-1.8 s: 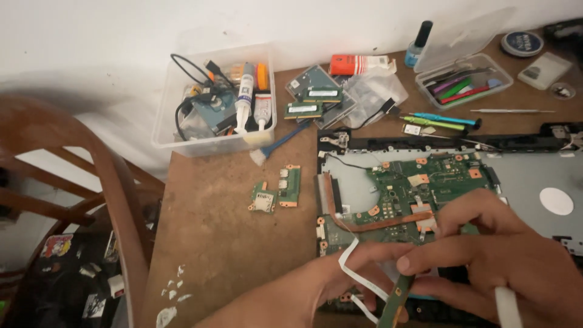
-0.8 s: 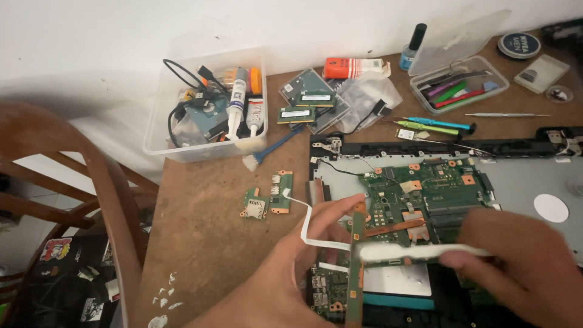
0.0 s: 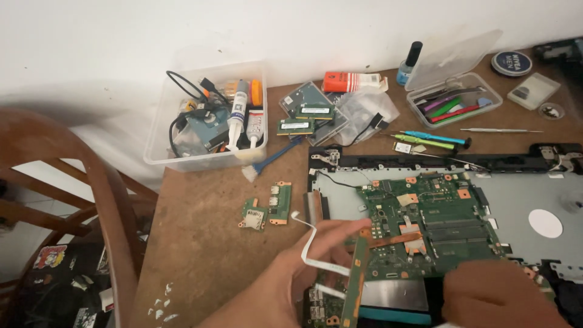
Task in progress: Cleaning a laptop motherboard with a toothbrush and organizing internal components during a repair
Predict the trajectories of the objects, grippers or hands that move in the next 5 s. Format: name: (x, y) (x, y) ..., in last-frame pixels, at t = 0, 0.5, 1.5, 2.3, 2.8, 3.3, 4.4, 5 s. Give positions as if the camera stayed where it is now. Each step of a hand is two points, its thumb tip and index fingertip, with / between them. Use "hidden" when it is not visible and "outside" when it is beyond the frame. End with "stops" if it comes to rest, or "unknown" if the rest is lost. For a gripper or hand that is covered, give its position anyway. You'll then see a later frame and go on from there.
white toothbrush: (448, 325) (432, 268) (424, 324) outside (432, 281) (438, 282) (416, 315) (425, 301)
narrow green circuit board with white ribbon cables: (356, 281) (358, 284) (355, 272) (347, 280) (350, 282) (345, 280) (351, 280) (345, 298)
left hand: outside/(363, 221) outside/(370, 227) outside/(367, 223) outside/(365, 221) outside/(370, 226) outside/(370, 224) outside/(368, 230) (361, 242)/(376, 242)
right hand: (444, 315)/(461, 302) (444, 284)/(484, 285) (436, 316)/(460, 307) outside/(452, 323) (450, 292)/(483, 283) (456, 291)/(486, 287) (438, 325)/(466, 323) (445, 311)/(452, 296)

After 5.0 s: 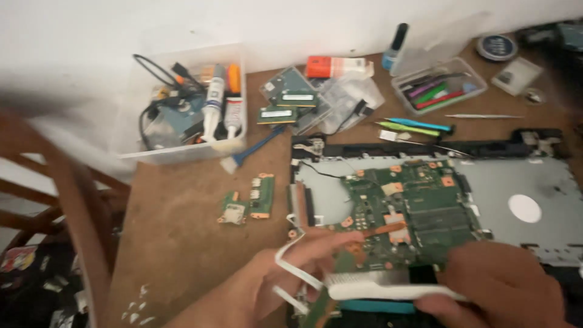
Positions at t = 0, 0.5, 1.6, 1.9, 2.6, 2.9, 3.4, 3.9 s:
white toothbrush: (410, 292) (418, 265) (397, 289) (412, 267) (409, 295) (408, 306) (406, 322) (417, 306)
narrow green circuit board with white ribbon cables: (330, 293) (319, 293) (322, 279) (315, 287) (318, 288) (319, 290) (322, 284) (316, 289)
left hand: (346, 236)/(361, 234) (342, 237)/(360, 237) (353, 216)/(348, 239) outside/(346, 213) outside/(343, 226) outside/(343, 225) outside/(339, 224) outside/(339, 224)
right hand: (430, 303)/(436, 287) (430, 275)/(472, 278) (409, 306)/(460, 296) (432, 284)/(465, 287) outside/(444, 326) outside/(449, 327) outside/(471, 314) (431, 314)/(480, 299)

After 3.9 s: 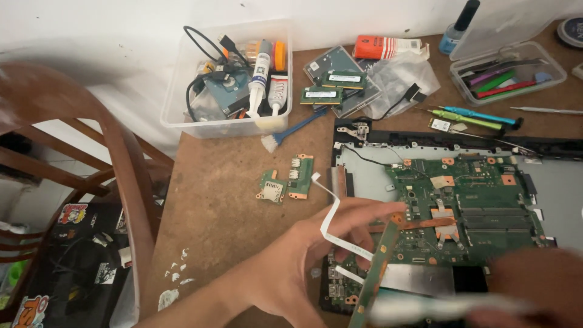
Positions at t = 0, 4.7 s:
narrow green circuit board with white ribbon cables: (376, 272) (395, 286)
left hand: outside/(398, 210) outside/(417, 239)
right hand: (467, 318)/(525, 310) outside

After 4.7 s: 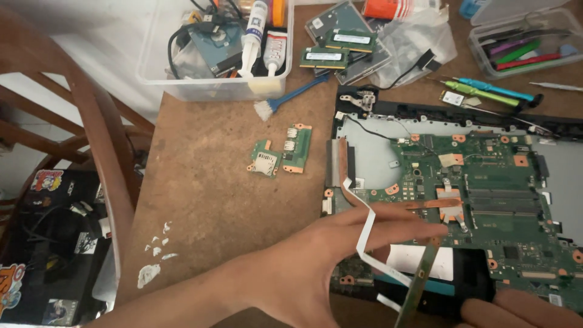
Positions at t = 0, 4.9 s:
narrow green circuit board with white ribbon cables: (418, 284) (206, 141)
left hand: outside/(440, 227) (342, 261)/(344, 166)
right hand: (467, 326)/outside outside

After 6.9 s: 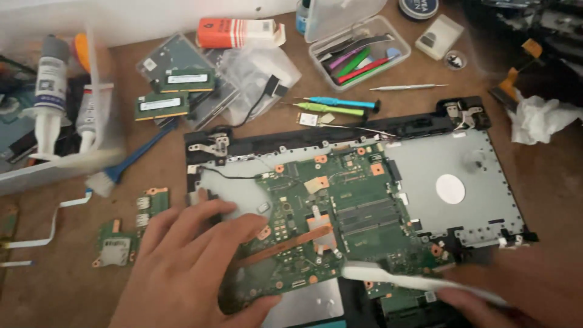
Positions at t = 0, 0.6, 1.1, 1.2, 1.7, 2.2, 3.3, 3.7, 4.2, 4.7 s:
white toothbrush: hidden (463, 219) (491, 216) (456, 238) (401, 209) (385, 211) (451, 138) (440, 164) (462, 149) (473, 164)
left hand: (279, 301)/(262, 222) (273, 300)/(256, 231) (271, 303)/(258, 233) (273, 305)/(257, 231) (268, 307)/(255, 231) (268, 306)/(254, 229) (267, 302)/(254, 227) (264, 302)/(251, 229) (273, 298)/(256, 228) (278, 303)/(263, 225)

